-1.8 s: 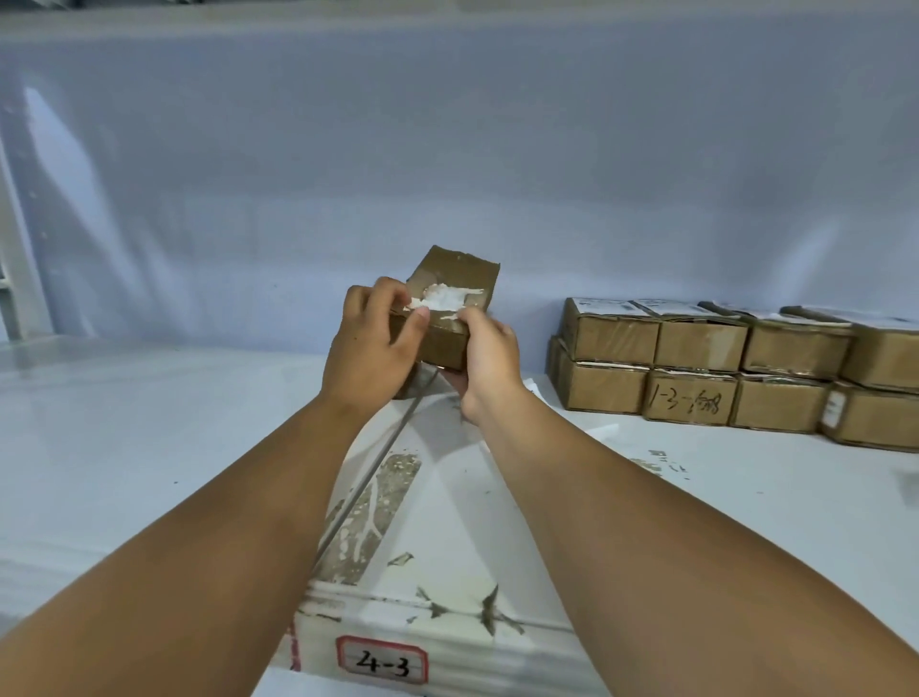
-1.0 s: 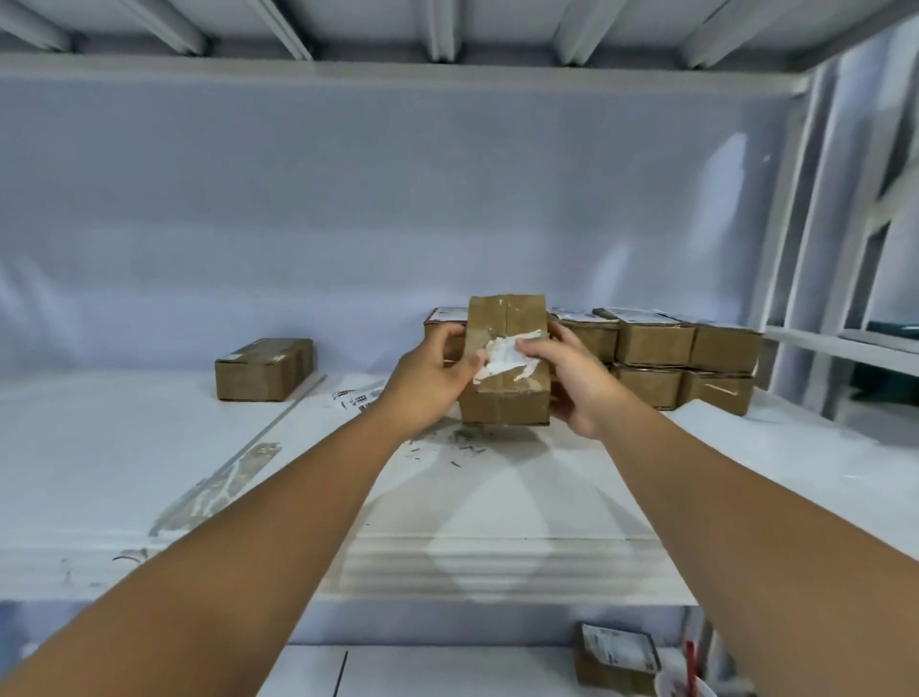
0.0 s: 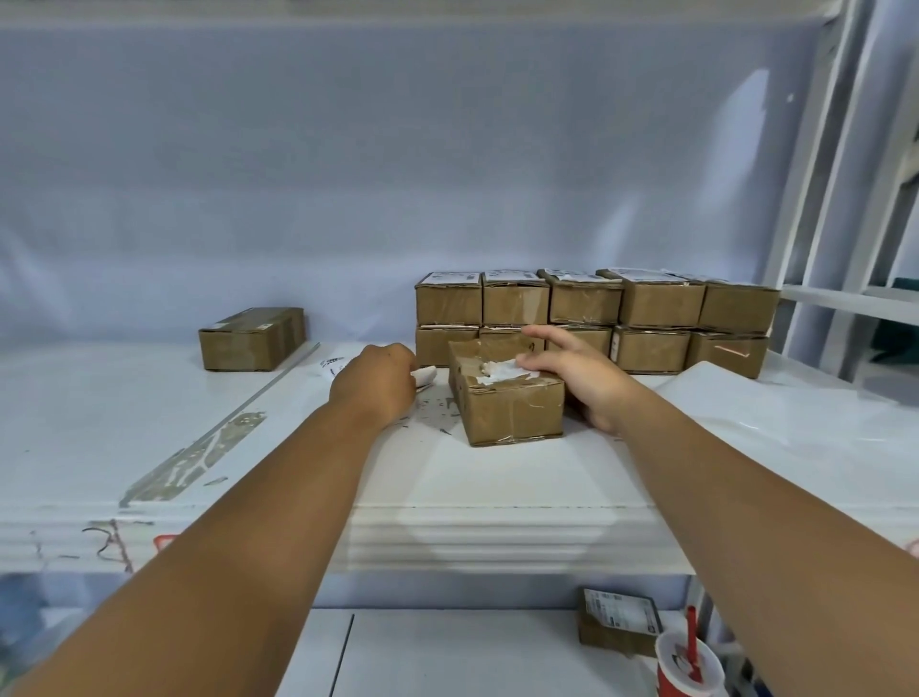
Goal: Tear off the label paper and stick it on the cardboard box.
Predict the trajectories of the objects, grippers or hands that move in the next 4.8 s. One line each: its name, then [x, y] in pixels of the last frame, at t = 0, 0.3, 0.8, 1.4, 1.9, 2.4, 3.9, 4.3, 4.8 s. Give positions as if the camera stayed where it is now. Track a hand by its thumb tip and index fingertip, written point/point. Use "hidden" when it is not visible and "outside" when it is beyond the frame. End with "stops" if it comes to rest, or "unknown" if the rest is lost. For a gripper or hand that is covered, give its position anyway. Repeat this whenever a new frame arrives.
white printed shipping label: [422, 377] [406, 328] [504, 252] [517, 255] [505, 251] [481, 266] [458, 291] [475, 274] [509, 284]
white printed shipping label: hidden hidden hidden [547, 246] [543, 241] [514, 266] [509, 304] [511, 262] [535, 295]
left hand: [415, 375]/[411, 381] [380, 332]/[385, 323] [494, 314]/[515, 296] [539, 319]/[518, 310] [522, 307]/[517, 308] [517, 309]/[510, 316] [530, 307]/[520, 310] [544, 328]/[530, 274] [567, 349]/[548, 307]
right hand: [510, 362]/[511, 331] [519, 353]/[513, 337] [556, 281]/[531, 303] [539, 309]/[529, 310] [529, 319]/[516, 310] [524, 317]/[518, 316] [532, 300]/[529, 306] [537, 299]/[525, 301] [554, 295]/[560, 256]

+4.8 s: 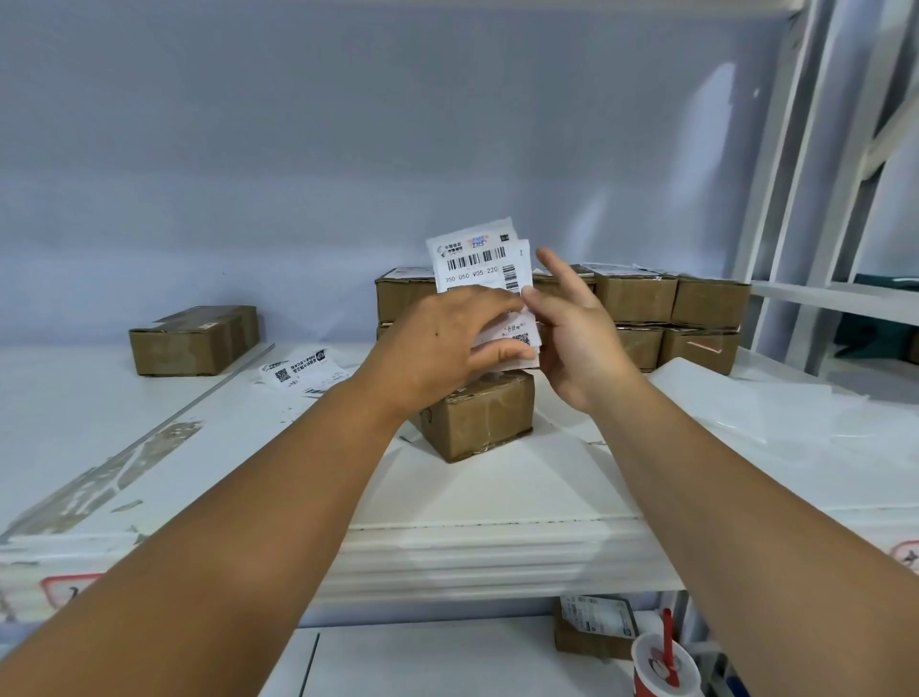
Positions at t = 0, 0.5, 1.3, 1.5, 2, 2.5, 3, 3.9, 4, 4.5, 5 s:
white printed shipping label: [474, 276] [488, 294] [477, 280] [452, 266] [457, 269] [469, 280] [463, 298] [502, 342] stops
white printed shipping label: [503, 287] [533, 275] [541, 302] [542, 303] [542, 307] [536, 358] stops
left hand: [536, 345]/[517, 301] [456, 289]/[443, 241] [442, 272]/[444, 264] [413, 257]/[418, 247] [425, 271]/[423, 278] [442, 273]/[413, 261] [424, 269]/[408, 254] [480, 315]/[494, 291] [481, 313]/[492, 293] [491, 315]/[485, 297] [484, 316]/[477, 304]
right hand: [523, 288]/[529, 247] [521, 318]/[505, 290] [528, 326]/[515, 316] [531, 331]/[535, 314] [582, 343]/[554, 308] [497, 303]/[487, 309] [497, 322]/[491, 294] [519, 296]/[506, 296] [517, 299]/[504, 299] [517, 308]/[503, 297] [516, 307]/[502, 299]

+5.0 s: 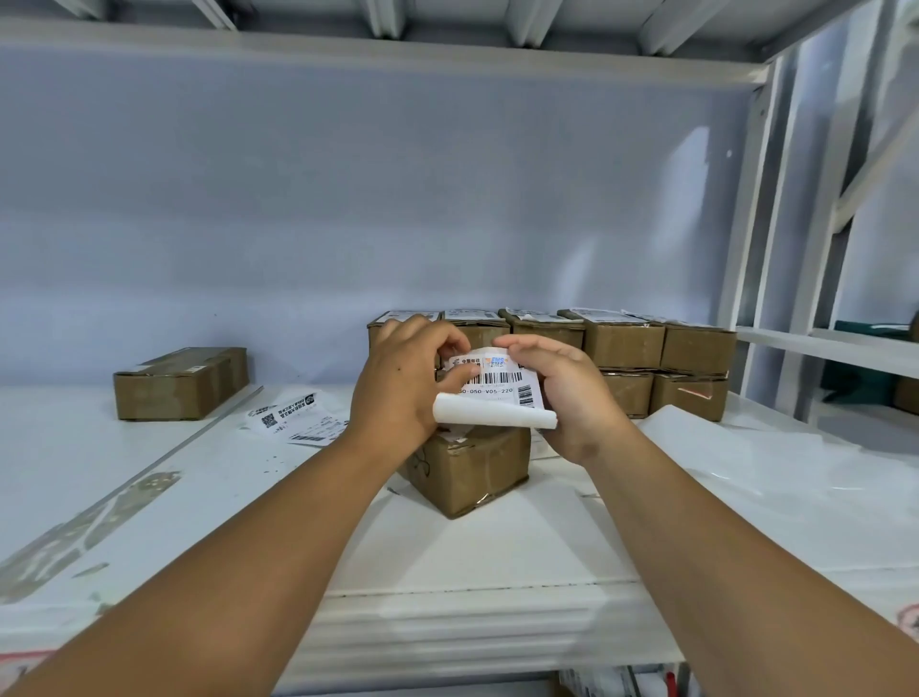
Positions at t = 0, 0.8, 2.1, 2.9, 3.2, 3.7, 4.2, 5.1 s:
white printed shipping label: [492, 389] [495, 395] [416, 309] [446, 333] [450, 344] [440, 371] [440, 385] [438, 392]
left hand: [475, 364]/[468, 351] [467, 347]/[457, 358] [401, 326]/[360, 299] [419, 335]/[393, 301] [426, 319]/[403, 314] [380, 344]/[382, 355] [369, 367]/[386, 365] [380, 373]/[394, 381]
right hand: [507, 354]/[493, 346] [488, 368]/[472, 360] [625, 370]/[630, 356] [501, 318]/[486, 339] [511, 373]/[510, 364] [504, 391]/[505, 394] [503, 406]/[506, 406] [495, 405]/[495, 416]

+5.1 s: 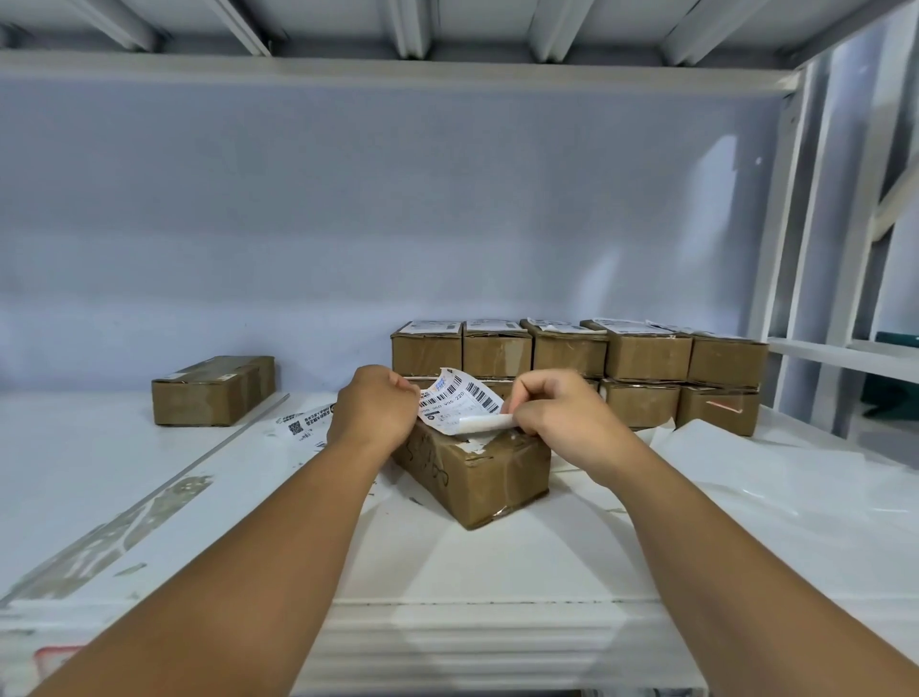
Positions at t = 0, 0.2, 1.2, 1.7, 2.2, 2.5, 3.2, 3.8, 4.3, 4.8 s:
cardboard box with torn label residue and handwriting: [474, 469] [474, 469] [474, 469] [474, 469] [474, 469] [474, 469] [474, 469] [474, 469] [463, 452] [477, 415]
white printed shipping label: [461, 404] [463, 411] [465, 415] [467, 417] [489, 431] [488, 429] [492, 432] [489, 431] [463, 415] [472, 395]
left hand: [404, 384]/[417, 392] [407, 387]/[420, 392] [403, 394]/[417, 391] [399, 394]/[418, 385] [470, 408]/[493, 405] [480, 419]/[492, 401] [512, 442]/[509, 412] [494, 470]/[514, 415] [498, 376]/[490, 352] [444, 317]/[433, 289]
right hand: [518, 418]/[518, 429] [514, 420]/[528, 437] [520, 422]/[531, 434] [519, 424]/[529, 436] [495, 418]/[522, 438] [518, 435]/[515, 413] [544, 430]/[507, 406] [521, 427]/[494, 423] [504, 398]/[484, 404] [496, 403]/[485, 352]

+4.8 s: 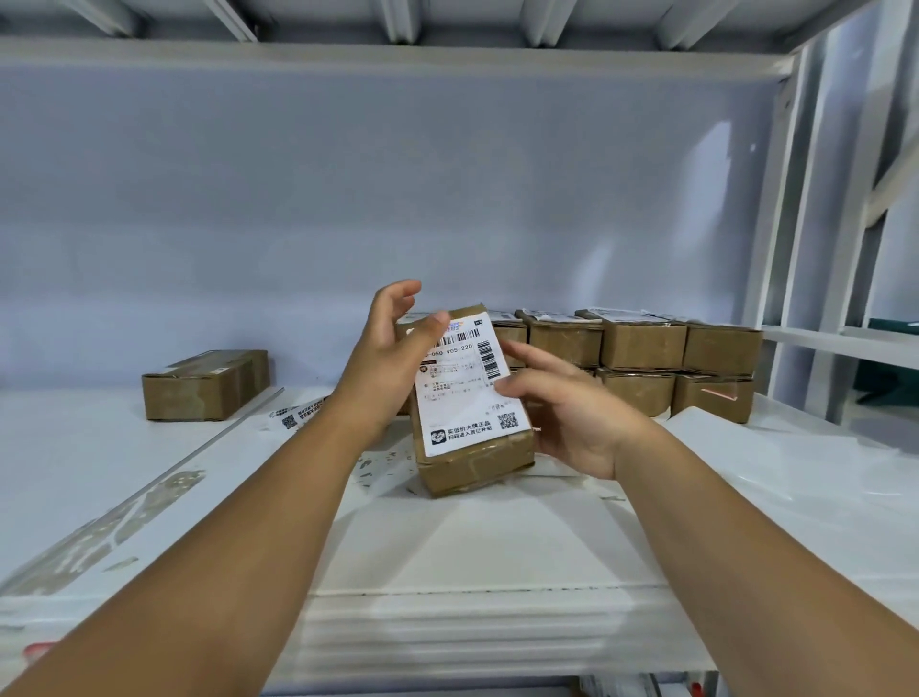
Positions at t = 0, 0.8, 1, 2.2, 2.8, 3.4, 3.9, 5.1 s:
cardboard box with torn label residue and handwriting: [471, 402] [474, 400] [480, 393] [473, 390] [484, 356] [366, 283] [343, 301] [351, 386]
white printed shipping label: [467, 384] [472, 379] [479, 373] [477, 371] [496, 334] [382, 271] [355, 290] [355, 365]
bunch of printed shipping labels: [296, 415] [295, 418] [294, 420] [384, 460] [412, 488] [414, 480] stops
left hand: [438, 305]/[426, 278] [366, 444]/[367, 431] [409, 433]/[388, 429] [382, 423]/[378, 428] [434, 403]/[440, 412] [292, 295]/[306, 296] [293, 321]/[301, 309] [329, 389]/[311, 382]
right hand: [490, 391]/[479, 341] [501, 386]/[485, 343] [509, 383]/[490, 339] [501, 374]/[486, 336] [518, 342]/[503, 316] [394, 279]/[386, 250] [375, 299]/[376, 293] [375, 389]/[371, 385]

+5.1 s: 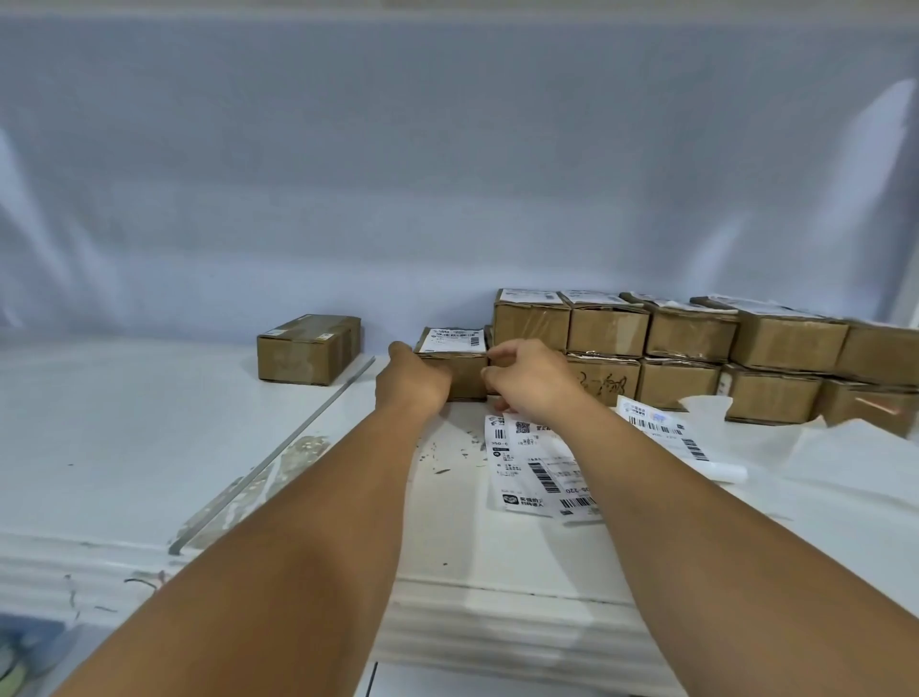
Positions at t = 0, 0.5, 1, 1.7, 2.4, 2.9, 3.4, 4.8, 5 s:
taped cardboard box with small stickers: [309, 349] [309, 349] [309, 347] [317, 329] [508, 322] [603, 448] [617, 405] [595, 427] [589, 401]
bunch of printed shipping labels: [538, 470] [538, 470] [538, 470] [538, 470] [538, 470] [542, 465] [546, 461] [549, 482] [563, 470]
left hand: [436, 364]/[415, 354] [440, 367]/[418, 342] [353, 350]/[332, 309] [343, 336]/[314, 317] [555, 374]/[490, 282] [511, 444]/[523, 429] [530, 455]/[524, 445] [556, 475]/[514, 438] [588, 495]/[524, 427]
right hand: [487, 368]/[479, 363] [483, 367]/[472, 357] [474, 345]/[457, 351] [478, 344]/[456, 348] [525, 282]/[519, 285] [609, 395]/[593, 410] [633, 352]/[612, 363] [603, 380]/[601, 400] [601, 363]/[600, 382]

